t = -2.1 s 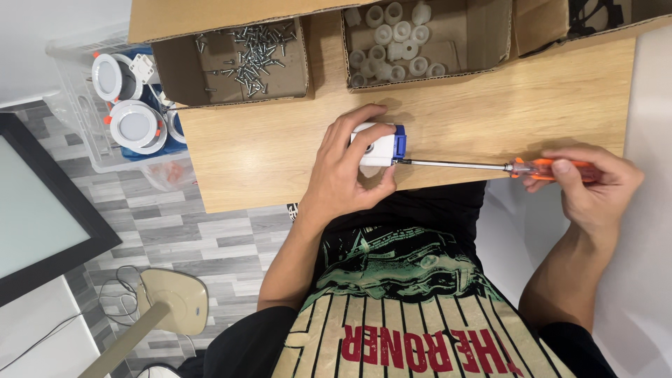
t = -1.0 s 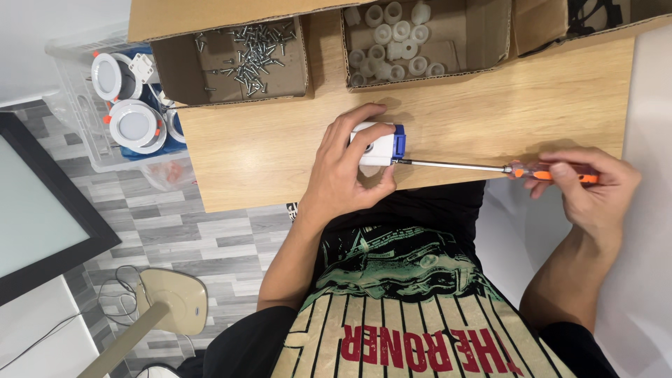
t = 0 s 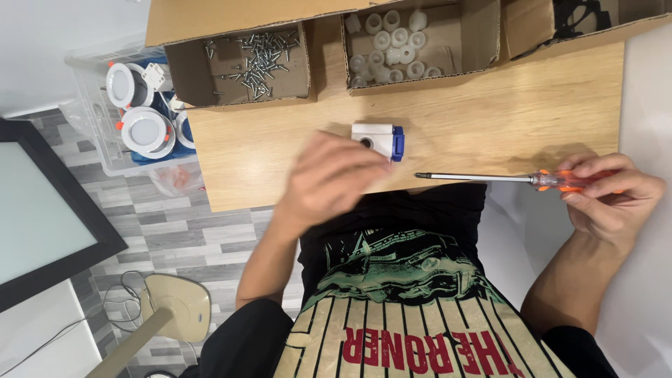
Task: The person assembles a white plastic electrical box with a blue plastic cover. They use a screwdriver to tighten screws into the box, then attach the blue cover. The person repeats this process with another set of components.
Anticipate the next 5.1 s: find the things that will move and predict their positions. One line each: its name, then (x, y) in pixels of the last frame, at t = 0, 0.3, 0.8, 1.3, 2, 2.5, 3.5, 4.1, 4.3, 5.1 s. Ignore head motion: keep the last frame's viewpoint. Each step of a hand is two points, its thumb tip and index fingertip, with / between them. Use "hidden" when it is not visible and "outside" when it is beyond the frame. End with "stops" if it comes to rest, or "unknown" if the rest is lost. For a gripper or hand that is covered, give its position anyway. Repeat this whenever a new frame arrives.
orange-handled screwdriver: (526, 180) (524, 179) (529, 150) (527, 158) (512, 167) (510, 167) (499, 169) stops
small metal screw: (328, 114) (278, 80) hidden hidden hidden hidden hidden hidden hidden hidden
left hand: (377, 174)/(381, 172) (276, 85)/(275, 97) (396, 176)/(378, 120) (403, 177)/(392, 136) (389, 164)/(396, 143) (395, 166)/(397, 144) (404, 169)/(397, 145) (404, 170)/(397, 145) stops
right hand: (563, 200)/(585, 194) (563, 200)/(584, 193) (592, 161)/(596, 149) (589, 163)/(591, 154) (572, 173)/(577, 159) (566, 168)/(569, 157) (553, 168)/(545, 150) (548, 167)/(540, 154) (540, 176)/(547, 161) (539, 177)/(544, 159)

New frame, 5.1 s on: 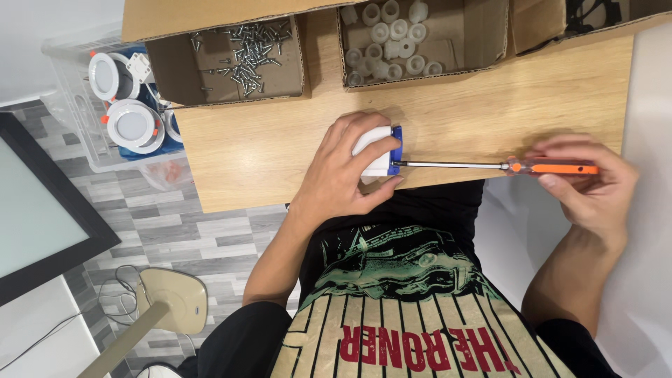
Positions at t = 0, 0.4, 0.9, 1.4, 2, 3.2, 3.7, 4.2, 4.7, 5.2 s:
left hand: (401, 174)/(396, 145) (398, 176)/(396, 145) (396, 174)/(396, 144) (394, 173)/(396, 144) (392, 172)/(396, 144) (390, 168)/(396, 145) (390, 168)/(395, 145) (391, 168)/(395, 145) (390, 168)/(394, 145) (394, 181)/(396, 173)
right hand: (542, 175)/(548, 156) (540, 174)/(551, 159) (548, 172)/(551, 157) (546, 174)/(550, 159) (539, 174)/(554, 159) (544, 176)/(547, 156) (539, 181)/(553, 161) (535, 189)/(560, 170) (536, 192)/(559, 176) (547, 192)/(576, 187)

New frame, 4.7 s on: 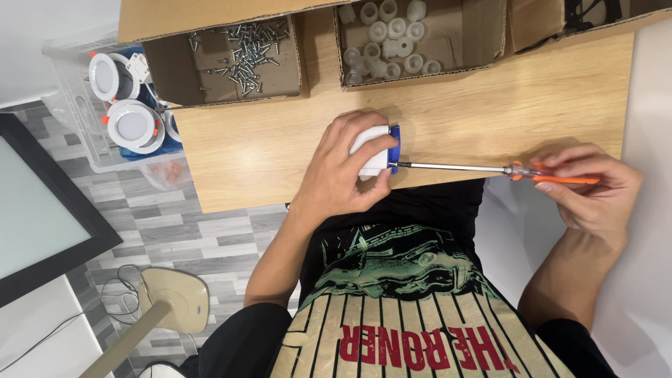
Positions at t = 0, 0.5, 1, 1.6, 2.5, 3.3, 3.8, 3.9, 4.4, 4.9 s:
white plastic box with blue cover: (375, 150) (375, 146) (376, 152) (376, 152) (380, 150) (382, 160) (383, 161) (383, 161) (384, 163) (384, 167)
orange-handled screwdriver: (504, 170) (512, 173) (515, 174) (525, 162) (528, 165) (517, 178) (511, 182) (510, 180) (506, 174) (504, 176)
left hand: (389, 166)/(393, 143) (393, 180)/(395, 171) (361, 163)/(365, 163) (329, 151)/(307, 135) (404, 169)/(396, 154) (408, 184)/(401, 165) stops
right hand: (537, 190)/(559, 174) (548, 191)/(577, 185) (551, 193)/(580, 188) (579, 179)/(596, 159) (600, 173)/(604, 161) (581, 183)/(587, 171) (569, 169)/(553, 184) (561, 174)/(556, 177) (538, 193)/(559, 175) (536, 189)/(557, 171)

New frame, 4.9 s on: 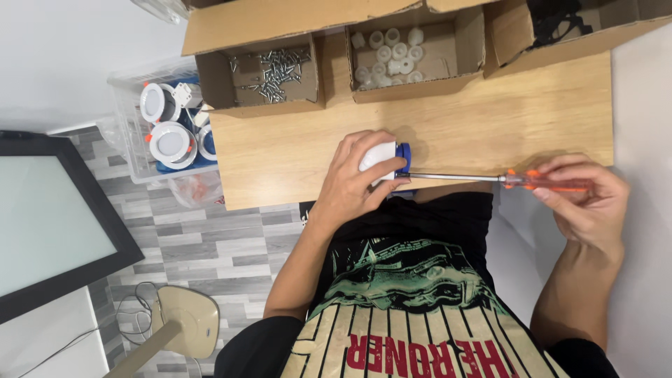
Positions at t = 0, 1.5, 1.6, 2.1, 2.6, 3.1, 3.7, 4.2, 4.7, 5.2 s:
left hand: (408, 178)/(403, 161) (408, 178)/(402, 159) (408, 177)/(403, 159) (408, 178)/(403, 159) (407, 178)/(402, 159) (407, 178)/(403, 159) (394, 175)/(402, 158) (394, 174)/(397, 158) (396, 174)/(397, 159) (392, 173)/(392, 173)
right hand: (534, 191)/(551, 173) (542, 183)/(546, 171) (540, 188)/(555, 173) (533, 195)/(549, 170) (537, 188)/(546, 167) (537, 191)/(545, 168) (545, 180)/(539, 170) (544, 181)/(537, 174) (538, 208)/(554, 193) (545, 199)/(558, 182)

